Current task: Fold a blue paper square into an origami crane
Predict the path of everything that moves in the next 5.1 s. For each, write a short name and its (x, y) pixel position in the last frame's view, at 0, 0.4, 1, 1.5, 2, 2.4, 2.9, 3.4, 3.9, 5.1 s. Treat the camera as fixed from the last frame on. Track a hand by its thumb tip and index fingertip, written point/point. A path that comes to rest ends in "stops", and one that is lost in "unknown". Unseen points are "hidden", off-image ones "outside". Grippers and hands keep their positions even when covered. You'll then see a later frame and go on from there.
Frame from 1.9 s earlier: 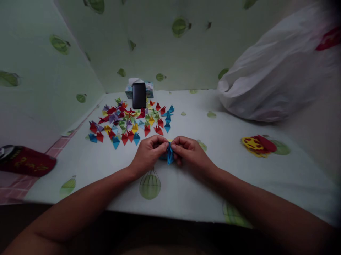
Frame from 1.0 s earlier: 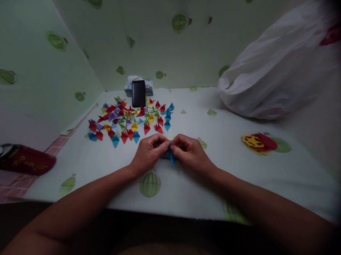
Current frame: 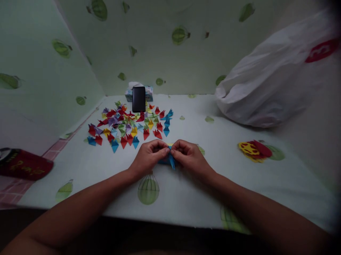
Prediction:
right hand: (171, 151)/(174, 155) (172, 150)/(175, 154) (170, 150)/(174, 154) (171, 150)/(174, 154) (170, 152)/(173, 155) (171, 152)/(176, 157) (171, 150)/(176, 155) (171, 150)/(175, 155) (169, 152)/(172, 156) (170, 149)/(172, 146)

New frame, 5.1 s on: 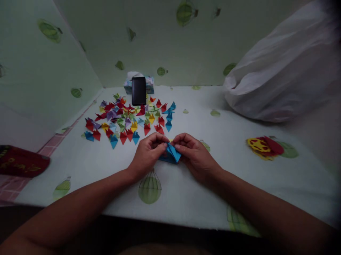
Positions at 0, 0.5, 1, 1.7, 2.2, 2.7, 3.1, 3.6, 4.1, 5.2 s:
right hand: (173, 146)/(176, 143) (172, 146)/(174, 147) (173, 148)/(176, 150) (172, 149)/(174, 150) (172, 151)/(173, 149) (173, 148)/(174, 150) (172, 149)/(174, 150) (172, 151)/(175, 150) (174, 151)/(175, 151) (174, 152)/(175, 153)

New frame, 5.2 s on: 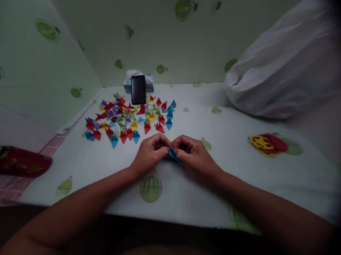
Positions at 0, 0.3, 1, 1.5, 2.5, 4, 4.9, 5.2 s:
folded blue origami paper: (174, 155) (173, 150) (174, 152) (176, 148) (175, 153) stops
left hand: (171, 150)/(170, 147) (173, 145)/(170, 141) (174, 144)/(170, 146) (172, 141)/(170, 140) (173, 143)/(172, 146) (175, 151)/(172, 148) (176, 149)/(174, 147) (173, 152)/(172, 149)
right hand: (175, 151)/(175, 152) (176, 149)/(177, 150) (174, 148)/(174, 149) (176, 143)/(180, 147) (174, 146)/(179, 148) (176, 151)/(178, 149) (178, 151)/(179, 148) (175, 153)/(177, 149)

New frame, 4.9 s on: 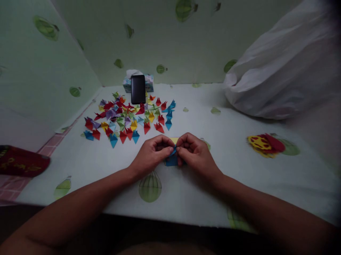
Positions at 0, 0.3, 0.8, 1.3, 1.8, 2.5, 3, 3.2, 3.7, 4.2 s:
folded blue origami paper: (173, 152) (172, 154) (172, 155) (172, 153) (166, 155) (169, 155) (169, 155) (170, 156) (168, 152) (168, 152)
left hand: (175, 149)/(174, 147) (172, 151)/(172, 148) (175, 152)/(172, 149) (175, 150)/(173, 147) (173, 147)/(169, 147) (174, 143)/(171, 147) (173, 144)/(170, 149) (175, 146)/(172, 150) (172, 142)/(169, 147) (172, 142)/(168, 146)
right hand: (177, 150)/(179, 148) (174, 152)/(176, 149) (177, 152)/(176, 150) (176, 152)/(177, 149) (194, 130)/(196, 124) (173, 147)/(178, 151) (172, 146)/(176, 152) (173, 145)/(177, 152) (171, 144)/(175, 150) (171, 145)/(174, 150)

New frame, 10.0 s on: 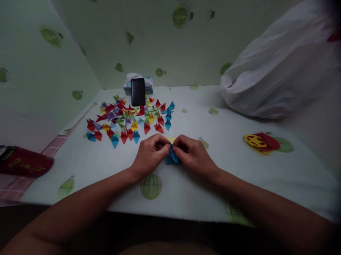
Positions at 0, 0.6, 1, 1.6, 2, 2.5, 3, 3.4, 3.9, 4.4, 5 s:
right hand: (174, 149)/(175, 152) (172, 146)/(174, 150) (172, 142)/(175, 149) (171, 143)/(175, 148) (171, 145)/(176, 149) (171, 145)/(176, 149) (175, 147)/(177, 152) (176, 147)/(179, 151) (174, 144)/(176, 150) (175, 147)/(178, 152) (175, 148)/(178, 154)

